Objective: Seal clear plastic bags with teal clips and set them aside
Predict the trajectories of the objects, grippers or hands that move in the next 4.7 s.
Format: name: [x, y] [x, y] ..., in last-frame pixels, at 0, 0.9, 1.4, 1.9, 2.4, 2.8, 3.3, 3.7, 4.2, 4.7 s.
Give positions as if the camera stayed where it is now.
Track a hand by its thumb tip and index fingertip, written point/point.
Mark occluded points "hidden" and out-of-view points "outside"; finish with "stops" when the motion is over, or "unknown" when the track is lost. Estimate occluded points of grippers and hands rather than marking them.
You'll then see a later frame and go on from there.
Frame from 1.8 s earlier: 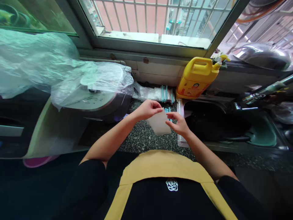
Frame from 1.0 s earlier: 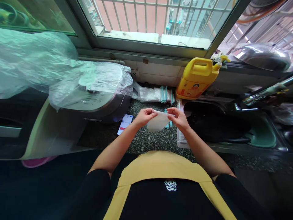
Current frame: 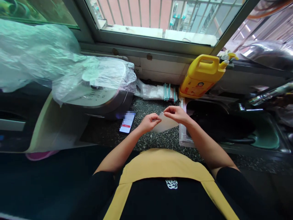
folded clear plastic bag: [165, 123] [157, 122] [155, 119] [153, 120] [153, 121] [154, 120] [155, 123] stops
teal sealing clip: [173, 120] [173, 120] [173, 120] [172, 113] [175, 108] [173, 102] [158, 114] [157, 115] stops
left hand: [162, 120]/[160, 123] [155, 115]/[153, 116] [150, 114]/[149, 114] [150, 114]/[149, 114] [150, 115]/[149, 117] [152, 114]/[151, 115] [154, 116]/[153, 117] [154, 117]/[153, 117] [154, 118]/[151, 110] [155, 119]/[152, 112]
right hand: [163, 114]/[164, 116] [166, 112]/[167, 115] [160, 125]/[160, 127] [171, 119]/[174, 120] [176, 116]/[177, 117] [176, 110]/[176, 111] [166, 118]/[166, 118] [166, 120]/[166, 120] [167, 121]/[167, 120] [169, 121]/[169, 120]

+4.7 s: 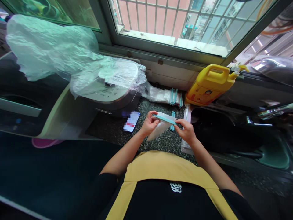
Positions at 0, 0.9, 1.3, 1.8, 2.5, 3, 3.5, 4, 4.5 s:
folded clear plastic bag: [159, 126] [159, 128] [159, 128] [159, 128] [158, 128] [158, 129] [156, 130] [157, 129] [150, 125]
teal sealing clip: [165, 119] [166, 121] [166, 122] [166, 121] [166, 120] [166, 120] [165, 122] [165, 120] [153, 118]
left hand: [161, 121]/[158, 114] [157, 118]/[160, 118] [159, 117]/[161, 119] [158, 116]/[160, 121] [157, 115]/[159, 120] [157, 114]/[158, 120] [156, 114]/[157, 119] [156, 114]/[158, 120] [147, 114]/[148, 118]
right hand: [175, 124]/[174, 124] [176, 125]/[174, 124] [174, 126]/[171, 123] [174, 126]/[171, 123] [173, 126]/[170, 122] [173, 126]/[169, 122] [173, 126]/[169, 122] [173, 126]/[170, 121] [160, 123]/[157, 120]

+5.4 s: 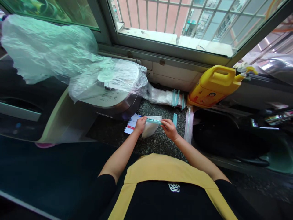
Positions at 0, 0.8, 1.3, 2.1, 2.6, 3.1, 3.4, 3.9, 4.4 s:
folded clear plastic bag: [151, 126] [153, 127] [154, 126] [157, 126] [158, 126] [161, 124] [163, 125] [165, 126] [162, 125]
teal sealing clip: [154, 121] [159, 122] [164, 121] [178, 125] [178, 124] [187, 122] [179, 121] [179, 121] [188, 118]
left hand: [147, 115]/[149, 120] [149, 115]/[151, 120] [150, 113]/[152, 118] [152, 112]/[154, 118] [154, 113]/[157, 118] [160, 120]/[159, 118] [162, 122]/[160, 117] [164, 124]/[161, 116] [159, 120]/[159, 121]
right hand: [162, 125]/[159, 121] [167, 125]/[165, 122] [175, 125]/[173, 122] [182, 127]/[182, 125] [180, 126]/[179, 125] [186, 124]/[186, 122] [179, 122]/[178, 121] [177, 122]/[177, 120] [186, 119]/[186, 117]

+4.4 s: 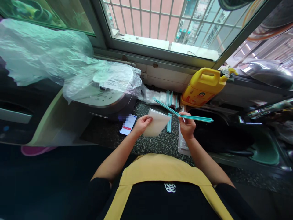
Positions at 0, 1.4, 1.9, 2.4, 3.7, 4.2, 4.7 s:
folded clear plastic bag: [156, 123] [156, 129] [156, 129] [157, 130] [156, 128] [155, 130] [152, 132]
teal sealing clip: [180, 116] [167, 123] [163, 121] [159, 122] [156, 120] [155, 122] [155, 123]
left hand: [153, 119]/[153, 119] [155, 119]/[153, 121] [156, 119]/[153, 122] [156, 121]/[154, 122] [158, 123]/[155, 124] [158, 122]/[155, 125] [158, 125]/[156, 126]
right hand: [178, 117]/[179, 115] [170, 126]/[168, 119] [170, 127]/[168, 123] [171, 127]/[166, 122] [169, 126]/[164, 120] [167, 130]/[163, 124] [161, 130]/[160, 129]

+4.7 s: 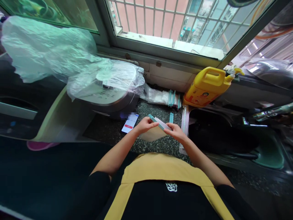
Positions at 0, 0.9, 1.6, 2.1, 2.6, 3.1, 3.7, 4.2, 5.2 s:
folded clear plastic bag: [154, 131] [153, 130] [157, 129] [156, 129] [157, 130] [159, 127] [159, 125] [164, 121] [168, 99]
teal sealing clip: [157, 122] [160, 124] [160, 124] [160, 124] [160, 124] [164, 121] [166, 121] [171, 116] [176, 106]
left hand: [160, 125]/[158, 125] [161, 121]/[155, 124] [161, 120]/[155, 124] [160, 120]/[155, 124] [159, 119]/[155, 124] [156, 118]/[156, 122] [150, 117]/[152, 118] [156, 122]/[153, 124] [159, 105]/[157, 108]
right hand: [162, 129]/[162, 129] [160, 129]/[161, 130] [160, 129]/[161, 131] [160, 129]/[162, 131] [160, 129]/[161, 131] [165, 125]/[165, 127] [166, 124]/[167, 127] [171, 120]/[172, 122] [174, 106]/[175, 110]

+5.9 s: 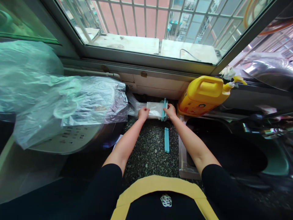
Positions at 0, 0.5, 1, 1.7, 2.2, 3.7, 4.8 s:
folded clear plastic bag: [156, 110] [155, 111] [145, 119] stops
teal sealing clip: [164, 109] [164, 110] [162, 120] [162, 120] [162, 120] hidden hidden
large clear plastic bag: [74, 107] [74, 107] [74, 107] [77, 109] [95, 108] [167, 164] [149, 190]
left hand: [148, 110]/[149, 112] [147, 111]/[147, 112] [145, 126]/[145, 128] [90, 122]/[80, 112] [52, 112]/[58, 108] [156, 165]/[151, 166] [164, 202]/[158, 201]
right hand: [164, 109]/[164, 105] [164, 109]/[166, 105] [150, 102]/[149, 102] [114, 106]/[123, 107] [124, 100]/[129, 101] [229, 135]/[215, 130] unknown

